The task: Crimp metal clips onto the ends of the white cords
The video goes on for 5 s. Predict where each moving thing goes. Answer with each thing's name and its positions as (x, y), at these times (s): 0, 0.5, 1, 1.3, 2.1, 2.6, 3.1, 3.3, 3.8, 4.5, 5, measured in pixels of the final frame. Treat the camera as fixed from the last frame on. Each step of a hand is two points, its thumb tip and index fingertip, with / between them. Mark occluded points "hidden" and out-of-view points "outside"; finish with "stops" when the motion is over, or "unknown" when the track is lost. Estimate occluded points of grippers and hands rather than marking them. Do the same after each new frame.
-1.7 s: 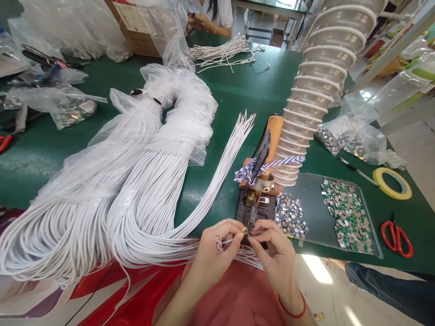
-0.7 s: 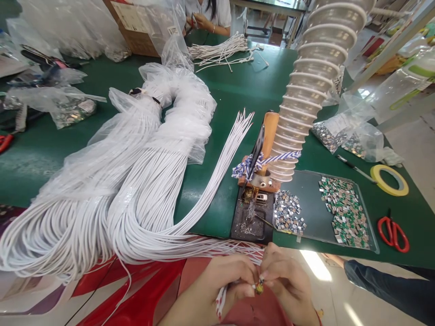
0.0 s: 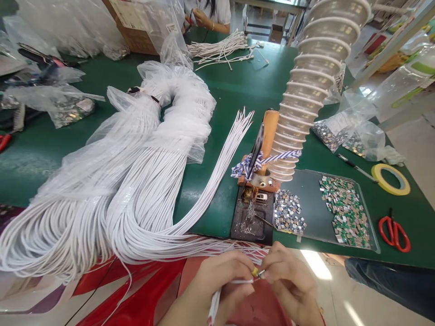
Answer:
small bunch of white cords: (217, 294) (223, 240) (223, 236) (223, 235) (220, 235) (221, 235) (220, 242) (221, 257) (236, 273) (249, 273) (237, 276)
small metal clip: (261, 273) (250, 234) (251, 228) (248, 229) (247, 227) (247, 227) (246, 234) (250, 247) (264, 266) hidden hidden
left hand: (255, 288)/(256, 289) (241, 236)/(243, 247) (241, 230)/(243, 241) (240, 227)/(242, 238) (239, 227)/(242, 236) (240, 227)/(243, 237) (238, 235)/(239, 247) (241, 248)/(243, 261) (259, 259)/(265, 276) (271, 285)/(259, 298) (263, 270)/(257, 282)
right hand: (271, 276)/(260, 276) (281, 244)/(269, 253) (259, 233)/(259, 239) (253, 232)/(253, 238) (252, 233)/(251, 240) (251, 232)/(250, 240) (255, 240)/(254, 246) (258, 247)/(257, 250) (268, 262)/(263, 268) (263, 280)/(259, 271) (256, 267)/(262, 282)

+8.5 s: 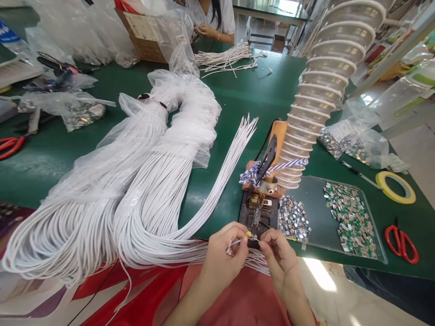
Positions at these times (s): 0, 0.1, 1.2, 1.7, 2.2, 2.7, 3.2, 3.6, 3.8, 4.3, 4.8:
small bunch of white cords: (232, 246) (233, 244) (233, 243) (233, 237) (231, 238) (230, 241) (230, 269) (236, 279) (237, 271) (246, 293) (229, 272)
small metal clip: (255, 238) (255, 236) (254, 237) (254, 233) (252, 233) (251, 236) (256, 269) (278, 270) hidden hidden hidden
left hand: (244, 237)/(246, 249) (244, 235)/(247, 247) (244, 235)/(247, 247) (244, 231)/(246, 243) (244, 231)/(246, 244) (243, 234)/(242, 247) (250, 264)/(247, 279) (257, 267)/(268, 285) (259, 267)/(262, 293) (275, 291)/(267, 309) (249, 262)/(247, 272)
right hand: (262, 240)/(262, 250) (261, 239)/(261, 247) (259, 243)/(260, 250) (256, 237)/(260, 245) (256, 236)/(258, 246) (263, 239)/(264, 247) (259, 261)/(253, 263) (283, 274)/(277, 272) (292, 298)/(287, 288) (265, 278)/(267, 290) (270, 267)/(270, 285)

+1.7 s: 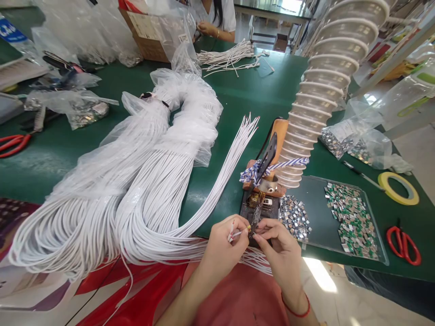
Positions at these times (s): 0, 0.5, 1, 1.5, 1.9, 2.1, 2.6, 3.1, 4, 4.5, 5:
small bunch of white cords: (232, 235) (231, 236) (230, 239) (230, 267) (235, 277) (236, 269) (245, 291) (228, 270) (223, 266) (227, 263) (229, 249)
small metal clip: (254, 232) (252, 231) (251, 235) (255, 267) (278, 269) hidden hidden hidden hidden hidden hidden
small metal clip: hidden hidden hidden hidden hidden hidden hidden hidden (267, 250) (254, 254) (255, 239)
left hand: (244, 230)/(245, 241) (244, 229)/(246, 242) (242, 233)/(242, 245) (250, 263)/(247, 277) (257, 265)/(267, 283) (258, 265)/(261, 291) (274, 289)/(266, 307) (248, 261)/(247, 270) (250, 259)/(253, 267) (245, 257)/(246, 268) (245, 240)/(247, 251)
right hand: (256, 235)/(260, 243) (256, 234)/(258, 244) (263, 238)/(264, 246) (258, 259)/(253, 261) (283, 273)/(276, 270) (291, 296)/(286, 287) (264, 276)/(266, 288) (270, 265)/(269, 283) (273, 247)/(271, 252) (256, 257)/(253, 261) (262, 242)/(263, 250)

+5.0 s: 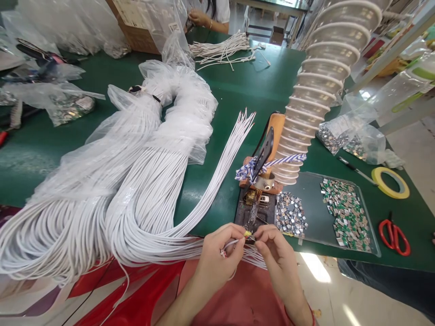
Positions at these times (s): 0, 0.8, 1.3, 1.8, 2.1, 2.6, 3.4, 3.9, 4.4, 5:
small bunch of white cords: (226, 248) (225, 243) (226, 243) (227, 243) (228, 243) (228, 236) (227, 237) (227, 238) stops
small metal clip: (252, 237) (250, 232) (251, 232) (253, 231) (252, 232) (249, 229) (249, 229) (248, 235) (251, 237) (253, 232)
left hand: (242, 238)/(244, 249) (241, 231)/(244, 242) (241, 231)/(244, 243) (241, 232)/(243, 243) (241, 233)/(243, 244) (239, 227)/(243, 237) (242, 229)/(243, 239) (241, 232)/(242, 242) (245, 235)/(244, 246) (243, 232)/(242, 244)
right hand: (259, 240)/(260, 248) (256, 232)/(256, 240) (256, 235)/(255, 243) (261, 234)/(261, 242) (260, 237)/(260, 245) (255, 233)/(253, 239) (254, 233)/(252, 239) (252, 237)/(251, 244) (255, 239)/(254, 246) (263, 237)/(262, 243)

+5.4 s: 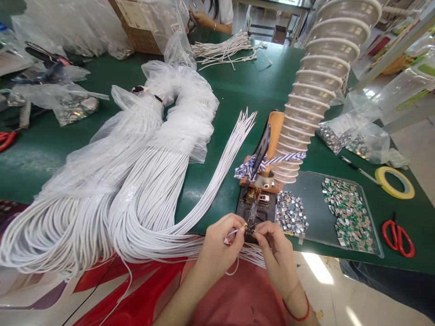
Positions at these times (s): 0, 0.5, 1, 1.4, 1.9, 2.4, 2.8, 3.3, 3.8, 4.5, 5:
small bunch of white cords: (229, 237) (229, 238) (227, 239) (227, 248) (231, 276) (232, 272) (255, 286) (253, 290) (238, 285) (228, 266) (226, 254)
small metal clip: (251, 229) (250, 228) (248, 232) (250, 239) (258, 264) (295, 287) hidden hidden hidden hidden hidden
small metal clip: hidden hidden hidden hidden hidden hidden hidden hidden (297, 216) (274, 247) (249, 247)
left hand: (240, 227)/(243, 239) (241, 226)/(244, 239) (240, 229)/(241, 242) (241, 238)/(241, 251) (256, 265)/(249, 282) (255, 258)/(262, 277) (267, 302)/(275, 296) (274, 297)/(269, 311) (263, 278)/(272, 284) (253, 258)/(255, 268) (242, 245)/(242, 260)
right hand: (259, 233)/(257, 239) (255, 231)/(252, 237) (254, 234)/(250, 241) (258, 243)/(256, 248) (261, 269)/(256, 264) (304, 287)/(297, 287) (259, 285)/(254, 289) (278, 297)/(278, 310) (299, 220)/(299, 226) (277, 243)/(276, 248) (254, 248)/(248, 251)

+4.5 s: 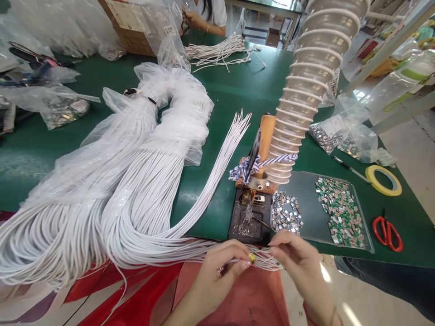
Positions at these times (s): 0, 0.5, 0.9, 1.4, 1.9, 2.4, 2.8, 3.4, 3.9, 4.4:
small bunch of white cords: (224, 268) (223, 255) (225, 250) (224, 241) (223, 240) (223, 239) (222, 236) (222, 235) (221, 235) (223, 243)
small metal clip: (269, 247) (246, 248) (250, 241) (248, 231) (247, 230) (246, 231) (245, 229) (245, 231) (244, 230) (245, 237)
left hand: (249, 258)/(252, 269) (238, 246)/(238, 261) (238, 241)/(239, 254) (236, 232)/(238, 244) (236, 230)/(238, 243) (235, 230)/(238, 243) (236, 228)/(237, 241) (236, 230)/(237, 241) (236, 228)/(237, 240) (237, 234)/(238, 247)
right hand: (273, 243)/(272, 248) (250, 248)/(244, 252) (267, 239)/(260, 243) (252, 233)/(252, 239) (252, 232)/(253, 239) (253, 238)/(251, 243) (251, 236)/(250, 241) (251, 235)/(248, 241) (248, 234)/(245, 241) (250, 240)/(249, 248)

